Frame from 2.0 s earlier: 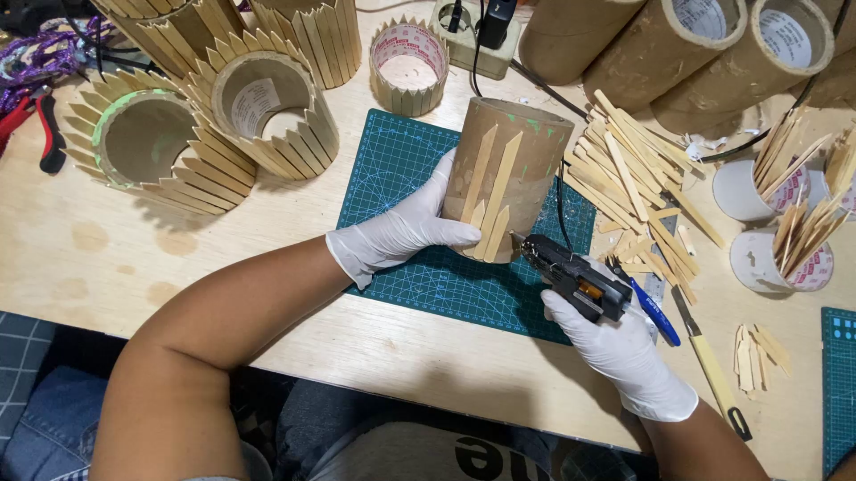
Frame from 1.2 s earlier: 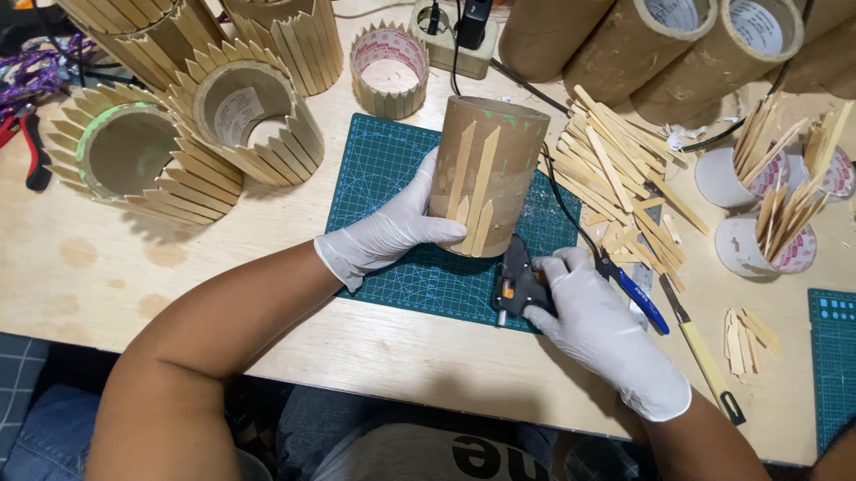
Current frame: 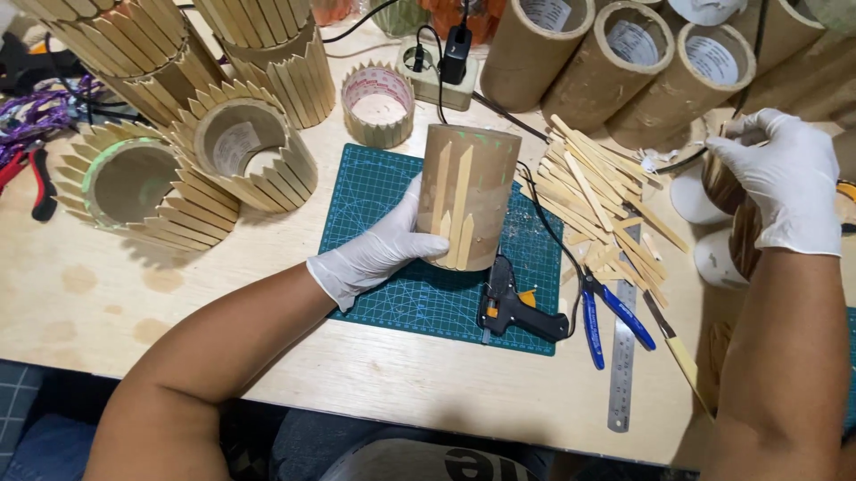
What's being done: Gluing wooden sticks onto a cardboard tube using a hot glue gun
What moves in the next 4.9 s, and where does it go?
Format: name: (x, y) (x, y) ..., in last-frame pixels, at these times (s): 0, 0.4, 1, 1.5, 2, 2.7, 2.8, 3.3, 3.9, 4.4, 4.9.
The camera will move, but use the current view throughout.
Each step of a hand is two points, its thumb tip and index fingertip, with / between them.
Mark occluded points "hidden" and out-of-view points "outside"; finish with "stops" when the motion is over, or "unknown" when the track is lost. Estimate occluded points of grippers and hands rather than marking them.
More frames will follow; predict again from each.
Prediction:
left hand: (445, 244)/(450, 165) (447, 245)/(449, 169) (446, 247)/(450, 169) (445, 246)/(449, 169) (447, 248)/(451, 170) (456, 247)/(452, 158) (451, 244)/(450, 161) (457, 252)/(457, 170) (462, 250)/(451, 162) (465, 245)/(453, 159) (454, 250)/(443, 167)
right hand: (708, 141)/(727, 139) (738, 147)/(739, 151) (714, 148)/(728, 136) (711, 164)/(737, 126) (754, 147)/(748, 142) (718, 151)/(734, 134) (722, 144)/(729, 128) (765, 131)/(768, 122) (768, 136)/(758, 133) (789, 144)/(804, 110) (606, 222)/(624, 194)

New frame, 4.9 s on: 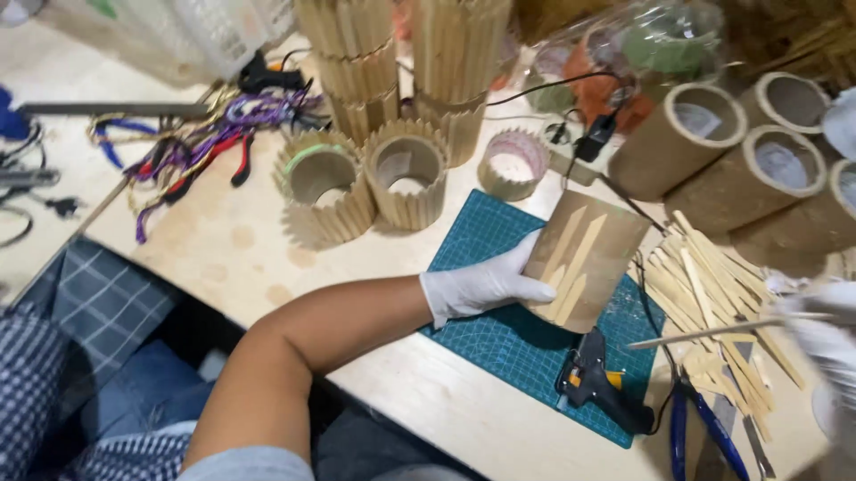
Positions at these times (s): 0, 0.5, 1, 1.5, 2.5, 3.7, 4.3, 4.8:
long pointed wooden stick: (709, 331) (615, 306) (600, 291) (599, 283) stops
left hand: (559, 298)/(562, 223) (559, 298)/(569, 233) (557, 318)/(569, 233) (560, 311)/(567, 228) (564, 313)/(568, 231) stops
right hand: (731, 312)/(757, 290) (650, 280)/(661, 264) (623, 257)/(636, 236) (590, 321)/(625, 270) (569, 328)/(615, 269) (567, 328)/(612, 268) (568, 327)/(613, 266) (564, 335)/(610, 269)

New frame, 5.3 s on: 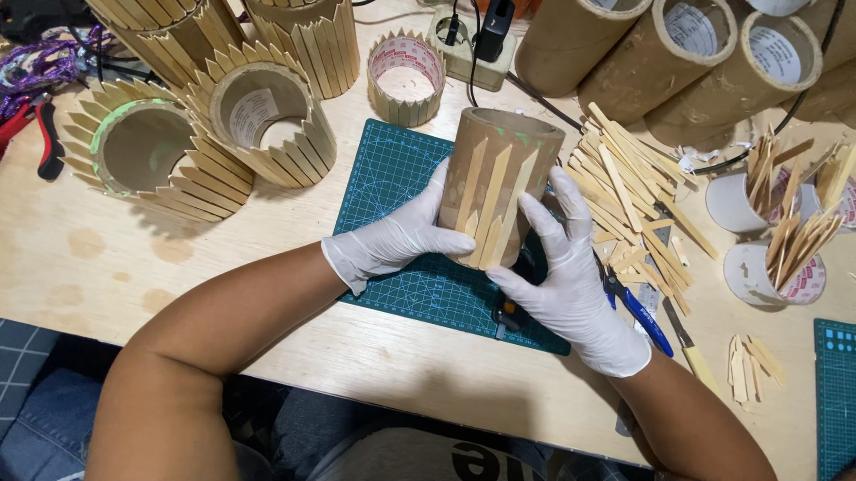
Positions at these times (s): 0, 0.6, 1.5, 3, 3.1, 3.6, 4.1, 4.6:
cardboard tube partly covered with sticks: (499, 188) (485, 167) (488, 185) (496, 187) (496, 188) (497, 187) (497, 187) (484, 174)
black hot glue gun: (507, 309) (527, 296) (575, 285) (568, 285) (568, 286) (568, 285) (568, 286) (544, 303)
long pointed wooden stick: (511, 207) (492, 174) (492, 201) (498, 209) (498, 209) (500, 209) (498, 208) (484, 182)
left hand: (484, 258)/(473, 150) (459, 212)/(460, 145) (472, 247)/(460, 156) (478, 265)/(467, 158) (477, 265)/(466, 158) (476, 265)/(466, 159) (477, 264)/(466, 157) (467, 230)/(460, 148)
right hand: (487, 270)/(522, 192) (555, 328)/(549, 276) (561, 310)/(542, 299) (543, 303)/(538, 311) (543, 305)/(538, 309) (541, 304)/(538, 306) (545, 305)/(547, 305) (561, 325)/(564, 280)

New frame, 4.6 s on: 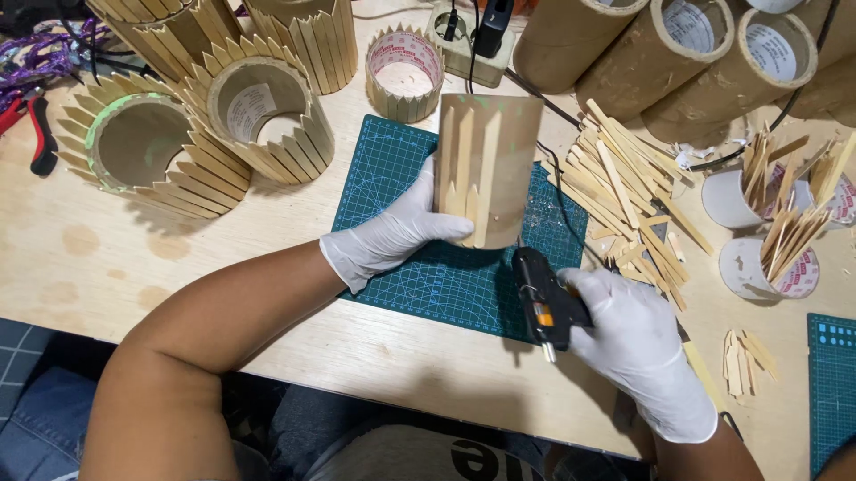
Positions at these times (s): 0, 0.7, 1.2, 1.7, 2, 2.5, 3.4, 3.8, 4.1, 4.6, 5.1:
long pointed wooden stick: (487, 178) (474, 165) (491, 167) (501, 179) (500, 183) (499, 191) (494, 186) stops
left hand: (470, 226)/(461, 144) (474, 218)/(474, 142) (484, 225)/(485, 144) (475, 233)/(471, 157) (471, 235)/(475, 156) (485, 249)/(470, 149) (487, 241)/(469, 147) (485, 242)/(468, 147) (485, 243)/(466, 146) (487, 246)/(466, 147) (494, 245)/(469, 148)
right hand: (562, 321)/(565, 276) (798, 348)/(779, 330) (754, 351)/(756, 350) (614, 315)/(597, 286) (548, 242)/(555, 217) (517, 230)/(527, 203) (499, 253)/(511, 184) stops

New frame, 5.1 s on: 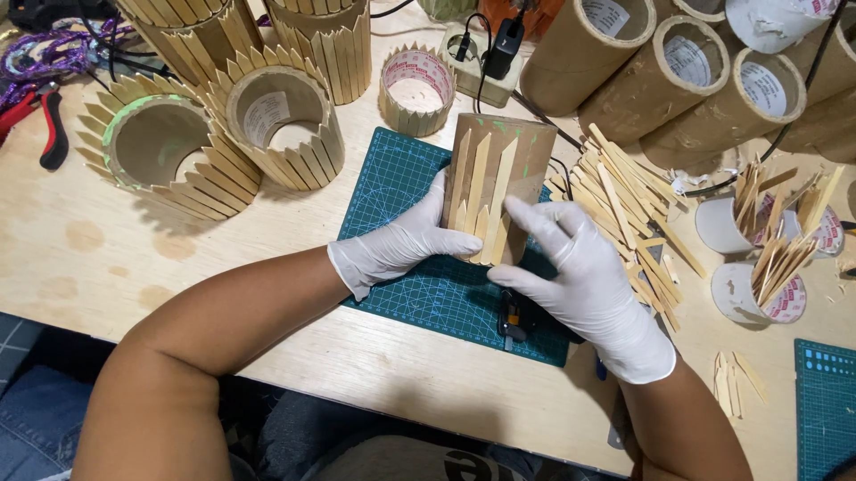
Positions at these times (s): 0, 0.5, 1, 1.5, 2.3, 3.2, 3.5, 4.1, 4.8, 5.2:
black hot glue gun: (518, 315) (518, 315) (518, 315) (518, 315) (575, 333) (579, 291) stops
long pointed wooden stick: (499, 198) (500, 198) (499, 201) (489, 184) (465, 187) (478, 197) (486, 201) (487, 198) (491, 205) (493, 204)
short pointed wooden stick: (500, 239) (500, 243) (499, 240) (494, 225) (476, 230) (484, 239) (488, 243) (489, 241) (491, 248) (492, 249)
left hand: (494, 256)/(472, 162) (488, 258)/(468, 163) (489, 262)/(472, 163) (473, 232)/(470, 160) (471, 240)/(474, 164) (480, 255)/(462, 165) (486, 255)/(468, 165) (489, 253)/(470, 164) (488, 260)/(474, 167) (488, 261)/(474, 167)
right hand: (497, 266)/(511, 199) (495, 252)/(512, 208) (490, 252)/(509, 213) (546, 298)/(532, 244) (584, 347)/(556, 308) (552, 303)/(562, 292) (548, 307)/(553, 321) (555, 305)/(556, 322) (550, 302)/(551, 315) (550, 301)/(551, 303)

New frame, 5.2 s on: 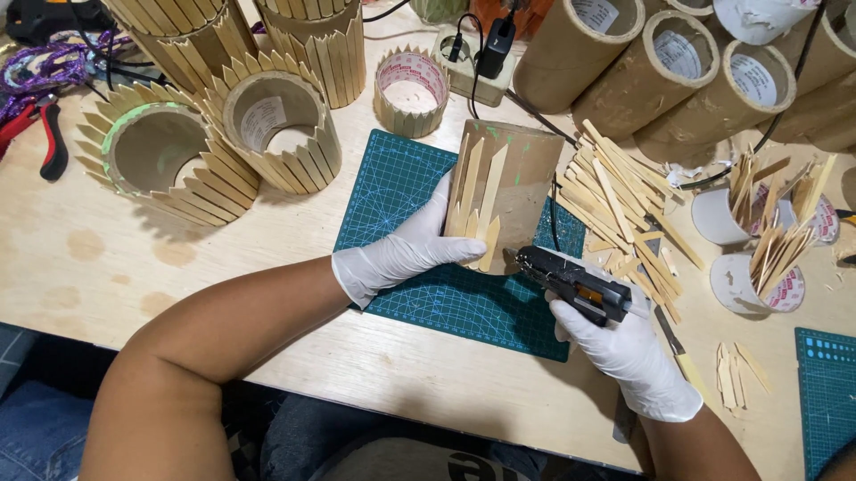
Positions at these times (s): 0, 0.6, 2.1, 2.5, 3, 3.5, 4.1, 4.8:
black hot glue gun: (572, 283) (573, 280) (569, 281) (566, 308) (530, 304) (538, 309) stops
long pointed wooden stick: (491, 199) (491, 199) (492, 200) (498, 220) (482, 193) (482, 192) (480, 193) (485, 201)
left hand: (487, 255)/(471, 163) (488, 252)/(471, 160) (490, 256)/(473, 162) (486, 265)/(473, 160) (479, 238)/(463, 158) (485, 237)/(471, 159) (490, 235)/(476, 156) (485, 244)/(473, 158)
right hand: (550, 292)/(551, 295) (547, 292)/(552, 304) (541, 291)/(548, 301) (554, 328)/(554, 291) (551, 331)/(552, 290) (811, 189)/(807, 172) (810, 149)/(805, 148) (681, 157)/(700, 143)

